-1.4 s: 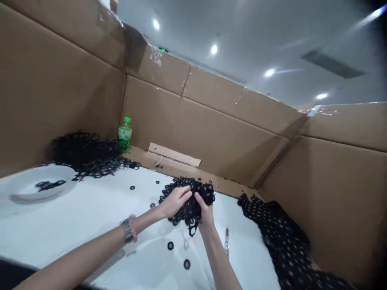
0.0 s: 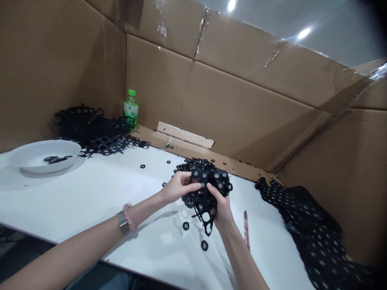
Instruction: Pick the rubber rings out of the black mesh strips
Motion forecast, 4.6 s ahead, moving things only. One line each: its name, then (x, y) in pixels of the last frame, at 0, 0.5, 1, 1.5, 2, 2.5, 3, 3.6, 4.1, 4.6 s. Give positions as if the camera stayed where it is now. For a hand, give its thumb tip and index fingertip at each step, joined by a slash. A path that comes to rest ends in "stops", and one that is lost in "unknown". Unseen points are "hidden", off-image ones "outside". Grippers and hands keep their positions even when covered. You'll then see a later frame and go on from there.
black rubber mesh strip: (204, 192) (188, 163) (88, 213) (111, 219) (146, 224) (150, 234) (154, 249) (156, 239) (155, 250) (159, 242)
left hand: (203, 185)/(201, 184) (191, 130)/(189, 135) (147, 187)/(156, 172) (158, 226)/(150, 226) (154, 178)/(146, 191) (191, 207)/(175, 210) (170, 180)/(162, 192) (181, 250)/(161, 259) (187, 178)/(183, 183) (190, 264)/(168, 267)
right hand: (208, 182)/(210, 175) (206, 218)/(193, 183) (143, 189)/(152, 202) (163, 228)/(163, 225) (184, 241)/(181, 235) (180, 245)/(187, 238) (186, 262)/(192, 248) (182, 251)/(183, 243) (192, 253)/(194, 243) (197, 252)/(195, 248)

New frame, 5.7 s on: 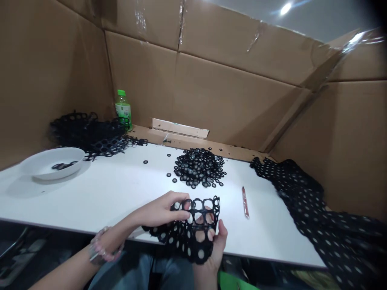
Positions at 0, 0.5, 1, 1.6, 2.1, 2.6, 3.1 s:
black rubber mesh strip: (186, 228) (184, 232) (183, 232) (198, 226) (200, 227) (191, 229) (200, 232)
left hand: (190, 216)/(185, 215) (188, 204)/(182, 200) (172, 182)/(166, 197) (198, 211)/(181, 213) (195, 221)/(191, 232) (191, 160)/(188, 167) (201, 228)/(189, 240)
right hand: (218, 219)/(211, 217) (189, 236)/(192, 222) (208, 239)/(202, 233) (203, 228)/(207, 219) (199, 234)/(201, 222) (206, 232)/(207, 225) unknown

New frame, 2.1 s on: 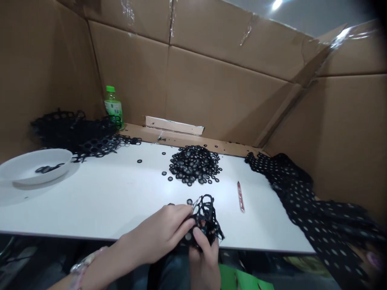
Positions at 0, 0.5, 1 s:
black rubber mesh strip: (197, 224) (187, 226) (196, 229)
left hand: (192, 218)/(187, 230) (186, 157)/(184, 164) (197, 224)/(186, 237)

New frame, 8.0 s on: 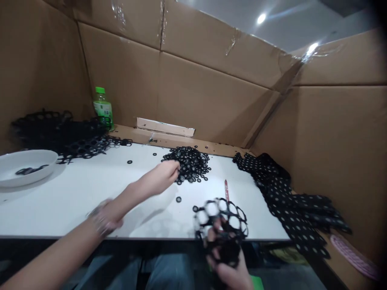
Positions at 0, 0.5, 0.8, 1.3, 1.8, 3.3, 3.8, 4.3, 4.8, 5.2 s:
black rubber mesh strip: (221, 230) (183, 258) (168, 249) (157, 265) (156, 271) (155, 264) (148, 264) (155, 260) (153, 270) (156, 274)
left hand: (176, 169)/(177, 176) (198, 182)/(200, 180) (173, 215)/(167, 227) (150, 247)/(147, 258) (158, 249)/(157, 248) (173, 247)/(182, 243) (176, 161)/(177, 166) (174, 229)/(168, 233) (165, 242)/(167, 241) (168, 249)/(170, 245)
right hand: (215, 264)/(213, 227) outside/(179, 248) (180, 258)/(183, 222) (175, 246)/(170, 246) (165, 248)/(163, 244) (170, 250)/(187, 247) (167, 252)/(180, 248) (179, 236)/(192, 221) (168, 259)/(172, 236) (173, 252)/(170, 242)

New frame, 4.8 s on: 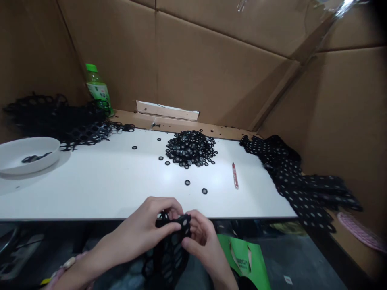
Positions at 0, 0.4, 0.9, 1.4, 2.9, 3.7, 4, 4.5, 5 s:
black rubber mesh strip: (169, 248) (172, 250) (173, 240) (173, 244) (178, 245) (183, 236) (182, 237) (181, 228) (186, 233)
left hand: (179, 223)/(181, 222) (182, 230)/(183, 225) (177, 148)/(177, 153) (202, 228)/(187, 217) (199, 213)/(187, 228) (203, 228)/(202, 219) (199, 212)/(197, 223) (196, 159)/(197, 156) (202, 228)/(202, 224)
right hand: (182, 239)/(184, 217) (186, 231)/(182, 221) (191, 238)/(187, 225) (192, 228)/(183, 237) (201, 229)/(205, 216) (199, 222)/(206, 202) (197, 224)/(208, 205) (208, 216)/(211, 200) (202, 220)/(213, 198)

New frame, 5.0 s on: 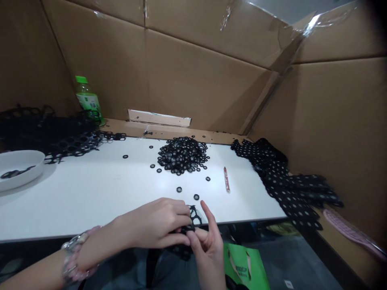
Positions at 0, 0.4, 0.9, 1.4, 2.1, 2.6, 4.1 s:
black rubber mesh strip: (175, 242) (170, 234) (174, 229) (176, 239) (172, 232) (172, 234) (166, 223)
left hand: (190, 236)/(191, 231) (175, 161)/(173, 174) (178, 158)/(177, 161) (193, 230)/(192, 236) (181, 162)/(185, 157) (190, 218)/(188, 230) (180, 151)/(181, 151)
right hand: (191, 227)/(203, 204) (185, 238)/(199, 206) (189, 236)/(198, 205) (193, 227)/(206, 201) (191, 238)/(200, 205) (188, 228)/(206, 201) (190, 234)/(198, 202)

